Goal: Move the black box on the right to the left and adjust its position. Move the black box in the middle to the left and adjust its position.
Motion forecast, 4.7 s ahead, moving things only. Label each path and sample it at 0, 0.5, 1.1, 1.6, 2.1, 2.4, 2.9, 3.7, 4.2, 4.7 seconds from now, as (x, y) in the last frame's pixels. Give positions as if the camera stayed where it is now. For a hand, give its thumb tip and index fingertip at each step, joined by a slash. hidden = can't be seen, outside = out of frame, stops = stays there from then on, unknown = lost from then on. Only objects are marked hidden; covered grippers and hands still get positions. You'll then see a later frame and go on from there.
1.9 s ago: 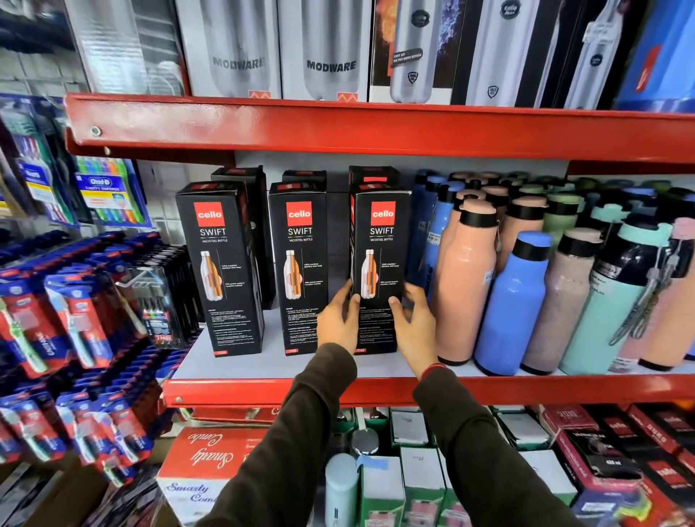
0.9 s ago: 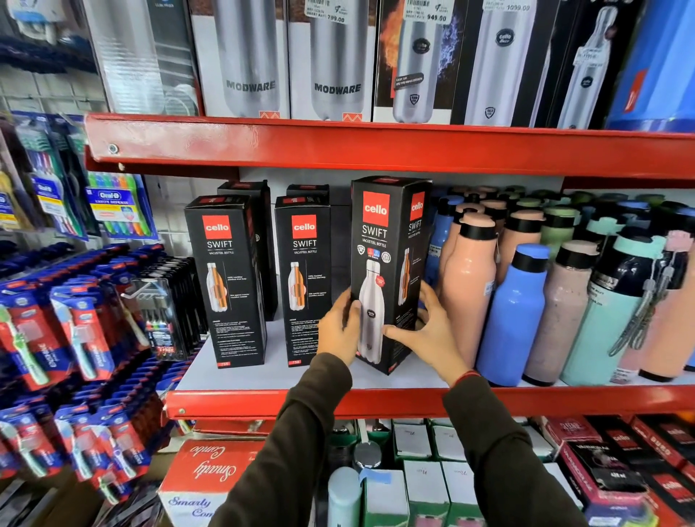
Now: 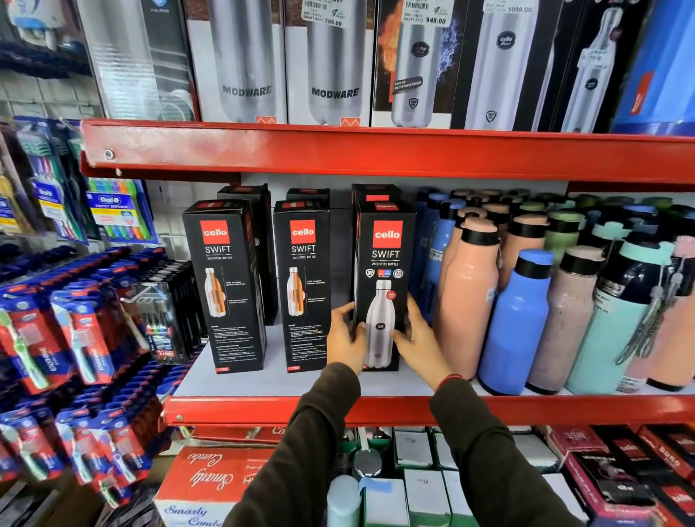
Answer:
black Cello Swift bottle box: (304, 289) (304, 289) (304, 289) (307, 287) (304, 280) (311, 268) (307, 270) (300, 287) (307, 287) (306, 287)
left hand: (362, 325)/(355, 306) (362, 325)/(355, 308) (329, 319)/(327, 300) (287, 322)/(279, 303) (276, 311)/(281, 298) (251, 297)/(281, 294) (272, 309)/(271, 291) (285, 329)/(279, 312) (286, 330)/(280, 312) (268, 334)/(266, 308)
right hand: (394, 334)/(399, 287) (395, 335)/(403, 294) (391, 329)/(394, 306) (324, 327)/(332, 301) (305, 337)/(324, 298) (279, 330)/(333, 290) (290, 329)/(328, 278) (319, 333)/(330, 289) (320, 334)/(333, 300) (312, 341)/(316, 318)

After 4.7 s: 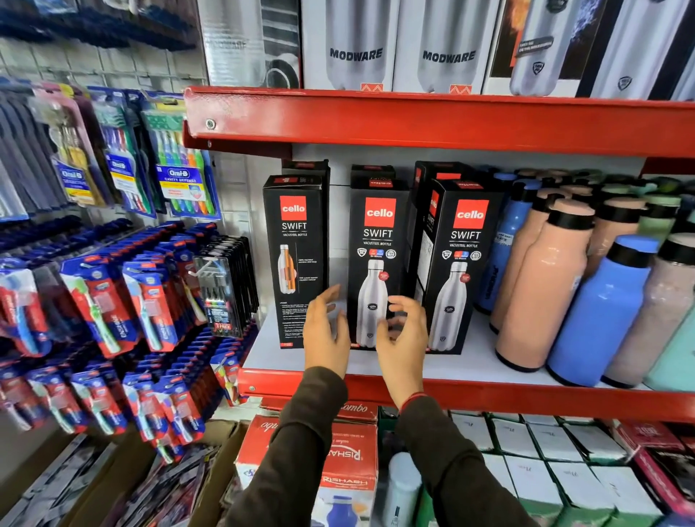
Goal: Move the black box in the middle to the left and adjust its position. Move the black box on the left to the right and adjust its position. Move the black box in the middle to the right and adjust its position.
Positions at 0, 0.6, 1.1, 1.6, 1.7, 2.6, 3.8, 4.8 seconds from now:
black Cello Swift bottle box: (298, 265) (299, 264) (285, 252) (292, 267) (291, 262) (295, 265) (286, 279) (284, 280)
left hand: (340, 313)/(339, 287) (278, 302)/(275, 281) (252, 285)/(267, 276) (247, 291)/(252, 274) (252, 286)/(255, 267) (271, 296)/(272, 270) (259, 319)/(262, 302) (353, 303)/(339, 292)
right hand: (384, 322)/(389, 299) (313, 305)/(322, 282) (284, 311)/(308, 271) (274, 320)/(311, 279) (276, 315)/(313, 273) (312, 313)/(320, 277) (308, 322)/(316, 305) (390, 312)/(402, 297)

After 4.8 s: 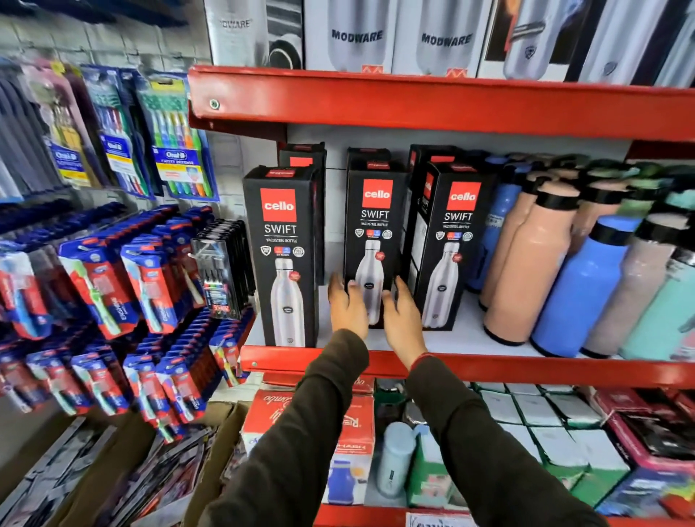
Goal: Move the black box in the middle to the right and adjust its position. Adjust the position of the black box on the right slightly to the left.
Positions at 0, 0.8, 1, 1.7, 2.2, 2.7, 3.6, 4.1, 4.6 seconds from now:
black Cello Swift bottle box: (372, 247) (373, 260) (373, 262) (371, 261) (371, 261) (371, 261) (366, 263) (372, 264) (375, 265)
left hand: (351, 282)/(337, 272) (343, 299)/(341, 289) (344, 304)/(342, 296) (346, 314)/(334, 298) (434, 298)/(426, 273) (403, 296)/(365, 275) (343, 309)/(336, 299) stops
right hand: (386, 291)/(397, 276) (388, 306)/(390, 295) (391, 311)/(393, 299) (411, 319)/(413, 304) (465, 294)/(480, 277) (460, 290)/(460, 272) (395, 318)/(393, 302) stops

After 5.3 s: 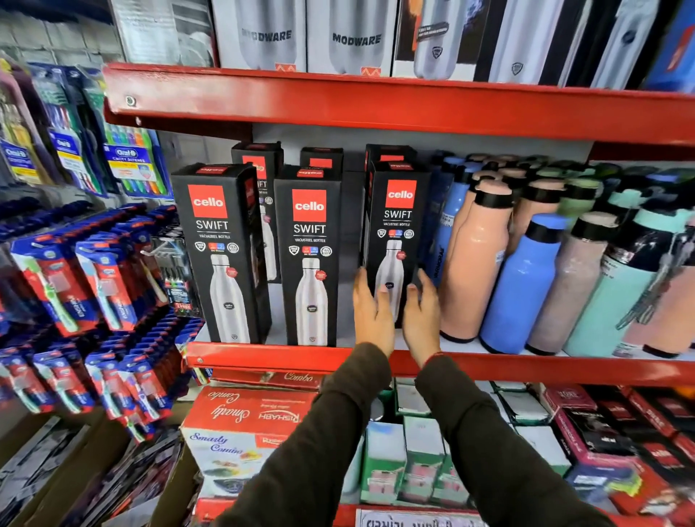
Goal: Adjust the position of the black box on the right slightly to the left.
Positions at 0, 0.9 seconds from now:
left hand: (380, 287)/(364, 269) (370, 302)/(366, 293)
right hand: (412, 288)/(419, 270) (415, 304)/(415, 297)

